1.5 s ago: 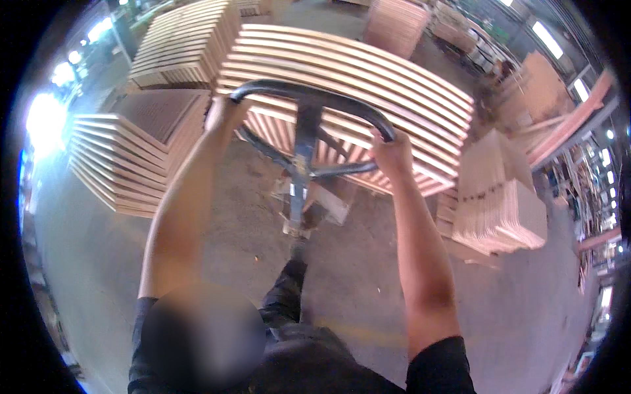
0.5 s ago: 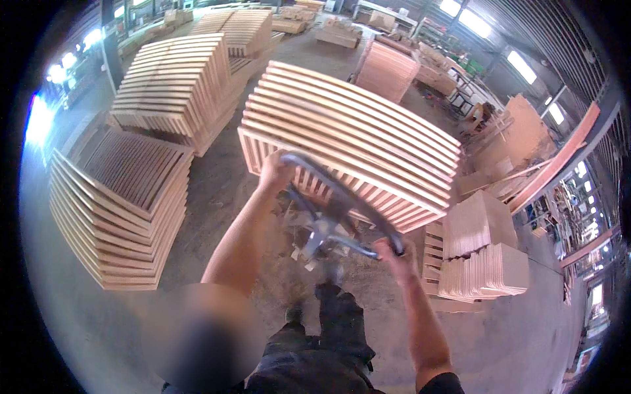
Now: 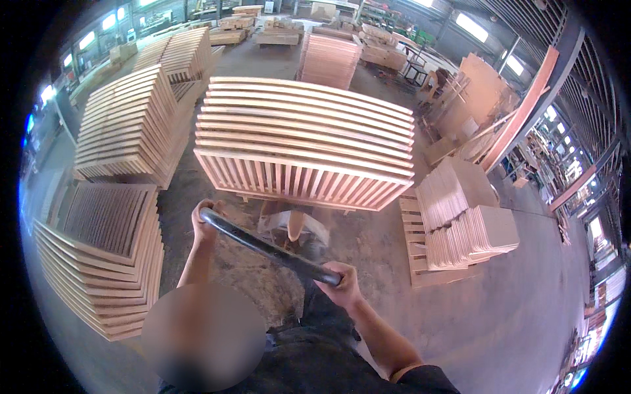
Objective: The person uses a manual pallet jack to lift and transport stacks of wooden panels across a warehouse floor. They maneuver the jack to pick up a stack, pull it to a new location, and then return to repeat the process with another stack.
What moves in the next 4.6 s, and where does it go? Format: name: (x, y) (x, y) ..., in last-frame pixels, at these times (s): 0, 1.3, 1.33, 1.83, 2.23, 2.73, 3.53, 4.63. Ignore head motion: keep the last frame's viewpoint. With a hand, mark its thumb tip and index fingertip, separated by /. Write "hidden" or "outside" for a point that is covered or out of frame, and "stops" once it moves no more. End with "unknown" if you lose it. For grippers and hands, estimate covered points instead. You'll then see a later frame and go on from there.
gray pallet jack: (294, 229) (296, 262) (295, 266) (271, 377) outside outside hidden hidden
left hand: (221, 200)/(217, 209) (224, 265)/(223, 272) (225, 271)/(225, 278) (288, 342)/(284, 337) outside outside outside outside
right hand: (317, 278)/(320, 273) (339, 330)/(340, 323) (339, 333)/(341, 325) (365, 372)/(361, 367) outside outside outside unknown

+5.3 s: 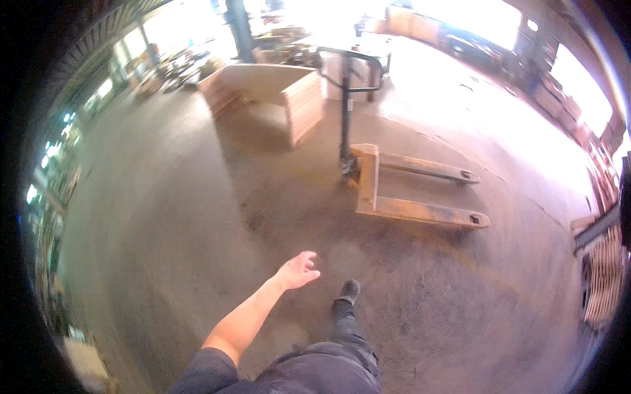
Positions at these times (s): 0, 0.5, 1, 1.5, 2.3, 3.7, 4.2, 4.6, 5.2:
gray pallet jack: outside (389, 388) outside (336, 373) (301, 359) stops
yellow pallet jack: (367, 177) (367, 177) (371, 177) (368, 172) (327, 151) (176, 125) (164, 111) (160, 102) (152, 90)
left hand: (317, 274)/(312, 255) (333, 121)/(333, 91) (371, 71)/(370, 65) (281, 103)/(283, 96) (217, 133)/(224, 130) (134, 114)/(136, 114) (132, 117)/(133, 118) (124, 152)/(124, 154) (134, 115)/(134, 116)
right hand: (391, 388)/(383, 388) (390, 340)/(393, 341) (341, 317)/(346, 332) (267, 273)/(264, 280) (154, 210)/(157, 220) (139, 128)/(140, 133) (142, 109)/(142, 115) (146, 101)/(147, 106) (148, 88)/(149, 91)

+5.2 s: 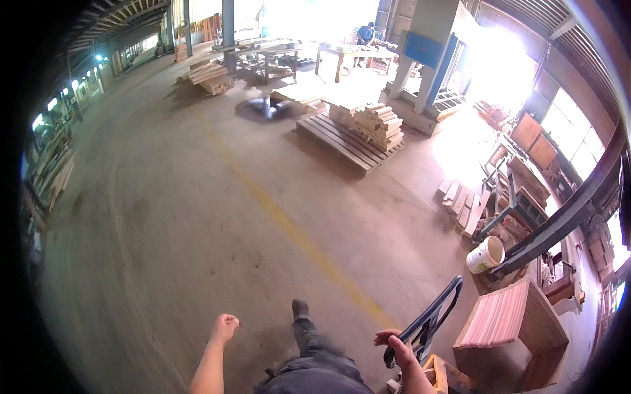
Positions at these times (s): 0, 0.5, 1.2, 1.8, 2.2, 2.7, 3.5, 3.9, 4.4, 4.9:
yellow pallet jack: (434, 372) (400, 236) (354, 124) (344, 91) (328, 82) stops
left hand: (236, 324)/(235, 324) (226, 291)/(225, 295) (257, 193)/(257, 195) (253, 178)/(251, 180) (234, 195)/(230, 196) (237, 185)/(236, 188) (276, 193)/(272, 192) (317, 232)/(316, 229) (415, 328)/(414, 324) (455, 382)/(453, 377)
right hand: (390, 337)/(379, 334) (378, 196)/(375, 205) (383, 126)/(387, 127) (349, 91)/(355, 93) (332, 154)/(334, 157) (319, 222)/(319, 227) (275, 279)/(272, 280) (304, 340)/(300, 340) (287, 367)/(282, 364) outside

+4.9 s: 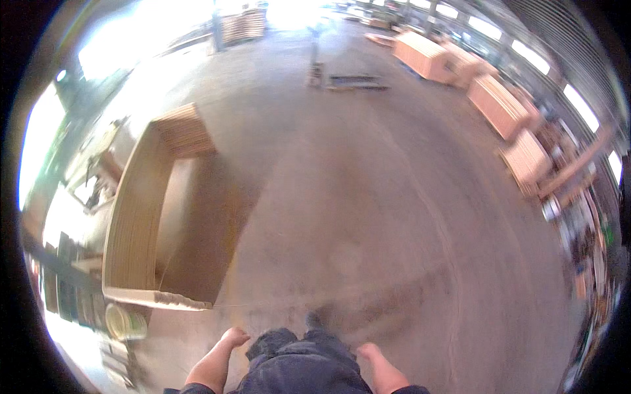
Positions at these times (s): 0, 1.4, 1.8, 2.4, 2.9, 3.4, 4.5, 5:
gray pallet jack: (324, 79) (324, 79) (324, 79) (324, 79) (303, 34) (306, 28) stops
left hand: (249, 336)/(246, 337) (254, 158)/(251, 161) (253, 94)/(253, 99) (257, 65)/(256, 67) (276, 38)/(275, 37) (282, 34)/(283, 32) (299, 25)/(300, 24) (307, 27)/(307, 25)
right hand: (360, 349)/(362, 351) (317, 99)/(317, 101) (312, 87)/(314, 89) (323, 24)/(329, 17) (319, 25)/(323, 25) (290, 33)/(292, 33) (312, 25)/(313, 26) (289, 27)/(290, 28)

